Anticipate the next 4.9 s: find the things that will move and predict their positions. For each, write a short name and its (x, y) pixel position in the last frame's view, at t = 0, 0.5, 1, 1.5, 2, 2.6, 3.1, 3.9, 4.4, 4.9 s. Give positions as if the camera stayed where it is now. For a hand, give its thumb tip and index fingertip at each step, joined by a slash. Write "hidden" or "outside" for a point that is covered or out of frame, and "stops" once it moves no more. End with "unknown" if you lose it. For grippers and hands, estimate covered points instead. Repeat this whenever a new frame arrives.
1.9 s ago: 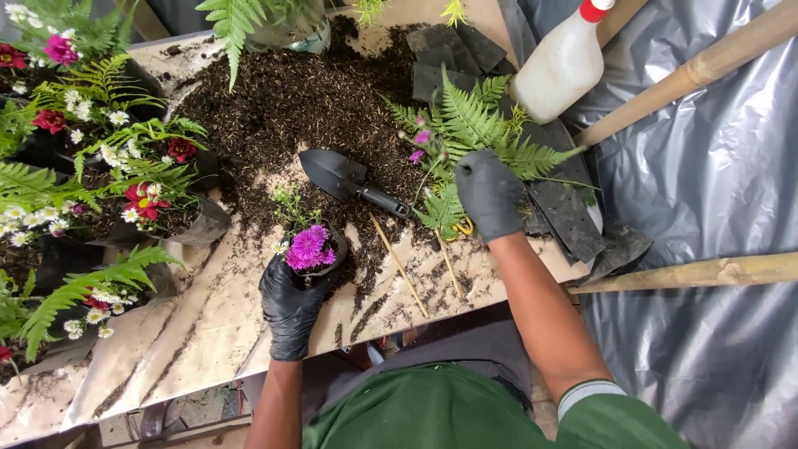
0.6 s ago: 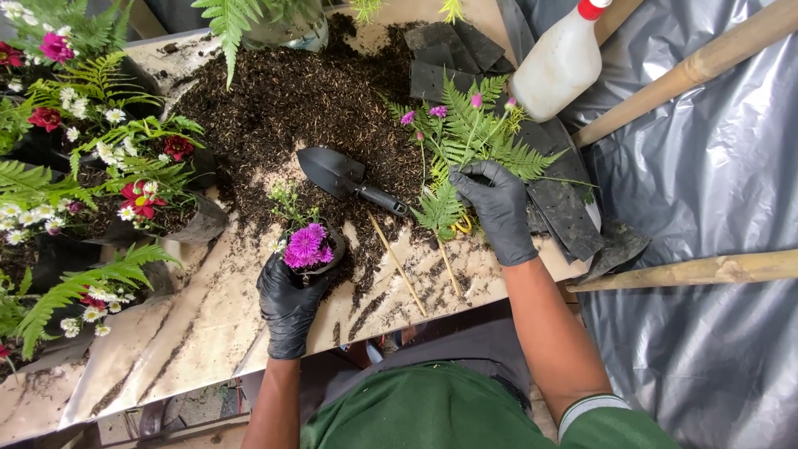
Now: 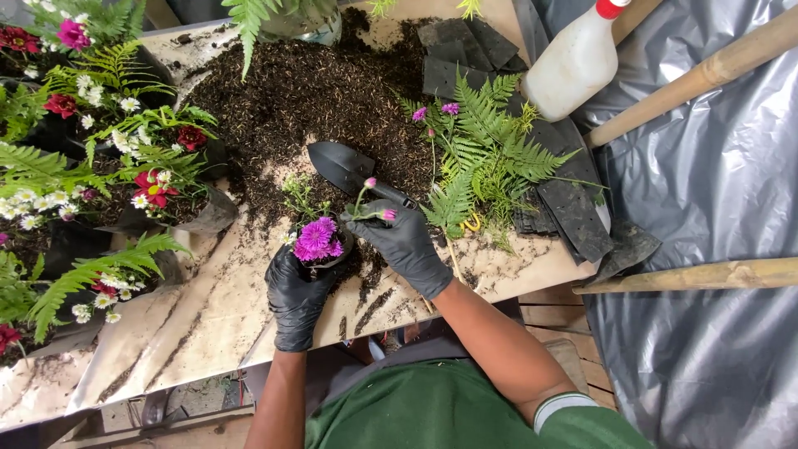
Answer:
flower sprig with pink buds: (372, 206) (350, 209) (338, 224) (331, 218) (326, 220) (331, 219) (331, 223) (333, 222) (339, 224) (346, 221)
left hand: (329, 259)/(306, 248) (327, 268)/(307, 260) (333, 263)/(308, 252) (338, 265)/(311, 251) (328, 270)/(311, 260) (330, 264)/(308, 253) (329, 263)/(307, 247) (342, 279)/(313, 278) (333, 274)/(306, 265) (337, 276)/(308, 252)
right hand: (361, 228)/(368, 228) (351, 222)/(350, 213) (343, 227)/(349, 227) (343, 230)/(347, 226) (335, 223)/(343, 218) (339, 228)/(345, 224) (344, 230)/(345, 220) (357, 245)/(350, 225) (357, 250)/(356, 251) (361, 233)/(371, 234)

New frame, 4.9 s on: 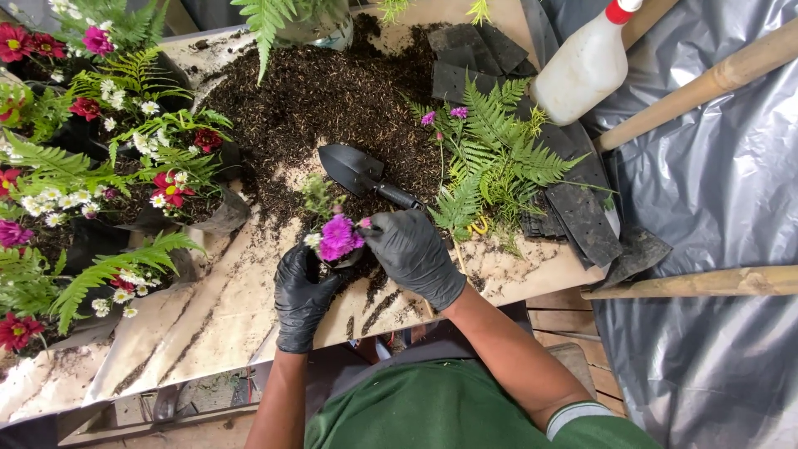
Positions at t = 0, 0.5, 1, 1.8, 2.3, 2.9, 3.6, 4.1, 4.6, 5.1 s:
small black pot with purple flower: (340, 243) (334, 247) (334, 244) (337, 244) (333, 240) (255, 258) (221, 268) (223, 267) (204, 261) (207, 261)
flower sprig with pink buds: (355, 221) (336, 223) (334, 220) (343, 218) (342, 212) (258, 228) (221, 242) (222, 242) (198, 229) (202, 232)
black pot with fern, red and white flowers: (127, 282) (127, 282) (127, 282) (127, 282) (127, 282) (127, 282) (127, 282) (156, 268) (165, 264) (144, 278)
left hand: (345, 275)/(317, 251) (351, 269)/(320, 266) (345, 270)/(315, 272) (332, 272)/(300, 245) (336, 267)/(311, 247) (262, 283)/(227, 270) (208, 285)/(177, 290) (203, 264)/(145, 281) (213, 264)/(175, 275) (203, 280)/(145, 291)
right hand: (370, 233)/(380, 234) (389, 241)/(383, 232) (412, 230)/(412, 208) (358, 268)/(360, 224) (351, 262)/(351, 223) (274, 280)/(265, 245) (225, 299)/(225, 246) (227, 292)/(228, 246) (214, 285)/(219, 249) (216, 286)/(216, 241)

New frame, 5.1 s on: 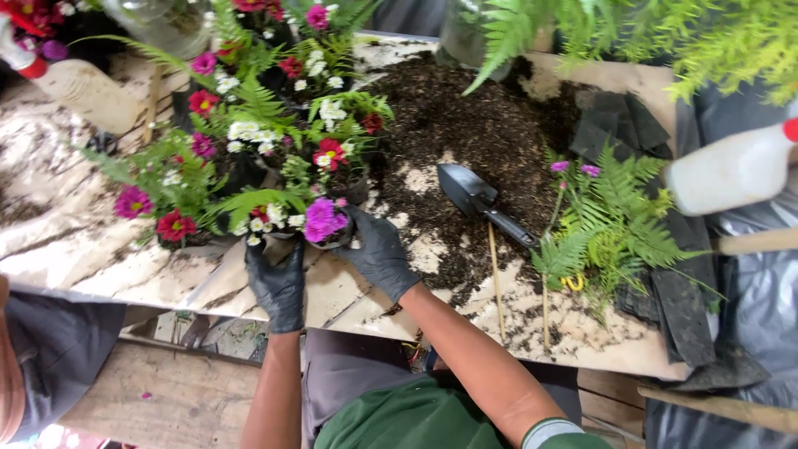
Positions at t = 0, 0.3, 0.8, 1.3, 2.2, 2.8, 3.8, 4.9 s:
white spray bottle with red trigger: (731, 168) (731, 168) (731, 168) (731, 168) (729, 173) (776, 194) (526, 378) (561, 422)
left hand: (309, 239)/(262, 231) (300, 262)/(263, 251) (402, 284)/(392, 258) (492, 288)/(500, 265) (419, 273)/(416, 252) (423, 274)/(421, 254) unknown
right hand: (326, 248)/(340, 210) (341, 248)/(356, 204) (485, 340)/(492, 332) (573, 354)/(587, 335) (770, 181)/outside outside (545, 360)/(586, 314) (573, 365)/(565, 341)

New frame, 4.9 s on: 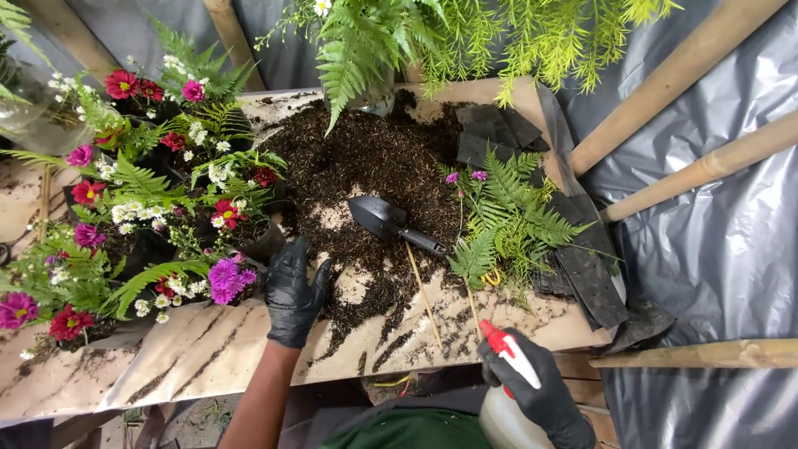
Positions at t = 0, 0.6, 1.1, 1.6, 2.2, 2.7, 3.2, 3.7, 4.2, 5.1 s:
white spray bottle with red trigger: (514, 414) (514, 413) (459, 406) (452, 404) (427, 415) (429, 412) (426, 410) (405, 399) (397, 394) (408, 391)
right hand: (492, 356)/(483, 335) (493, 381)/(493, 327) (425, 379)/(436, 383) (416, 385)/(423, 387) (393, 411)/(392, 411) (398, 399)/(402, 392) (392, 394)/(393, 389) (360, 376)/(370, 377) (356, 365)/(362, 363) (377, 357)/(374, 312)

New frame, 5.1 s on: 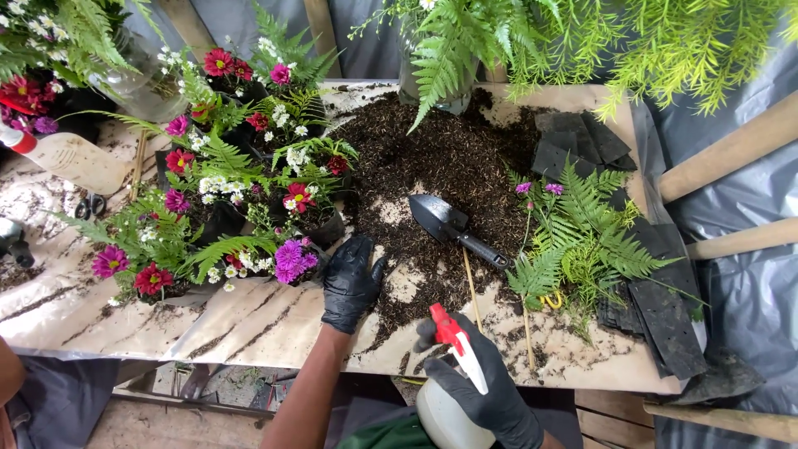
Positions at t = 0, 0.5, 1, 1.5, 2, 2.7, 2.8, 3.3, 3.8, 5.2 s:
white spray bottle with red trigger: (454, 402) (452, 387) (508, 355) (523, 369) (513, 363) (522, 374) (523, 373) (529, 386) (735, 281) (706, 190)
right hand: (429, 362)/(429, 315) (425, 355)/(422, 324) (538, 322)/(546, 288) (540, 331)/(527, 323) (539, 334)/(549, 302) (545, 339)/(539, 326) (533, 341)/(543, 296) (555, 351)/(547, 318) outside (714, 231)/(739, 221)

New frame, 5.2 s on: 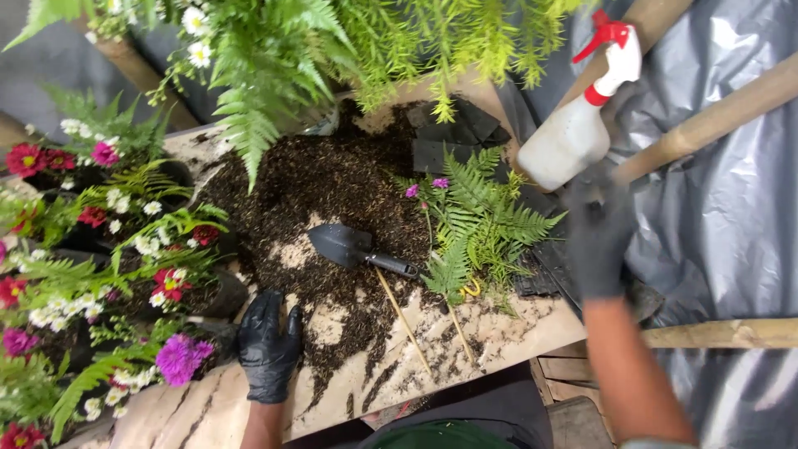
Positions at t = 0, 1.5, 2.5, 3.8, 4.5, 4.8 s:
black hand trowel: (358, 252) (358, 252) (358, 252) (377, 375) (311, 276) (270, 275)
thin wooden stick: (403, 321) (406, 320) (447, 346) (457, 328) stops
left hand: (292, 308)/(279, 294) (291, 309)/(279, 294) (290, 307)/(278, 293) (273, 355)/(268, 337) stops
right hand: (569, 190)/(587, 175) (417, 340)/(416, 324) (459, 364)/(458, 349) (416, 388)/(399, 367) (320, 310)/(319, 298) (295, 303)/(292, 291)

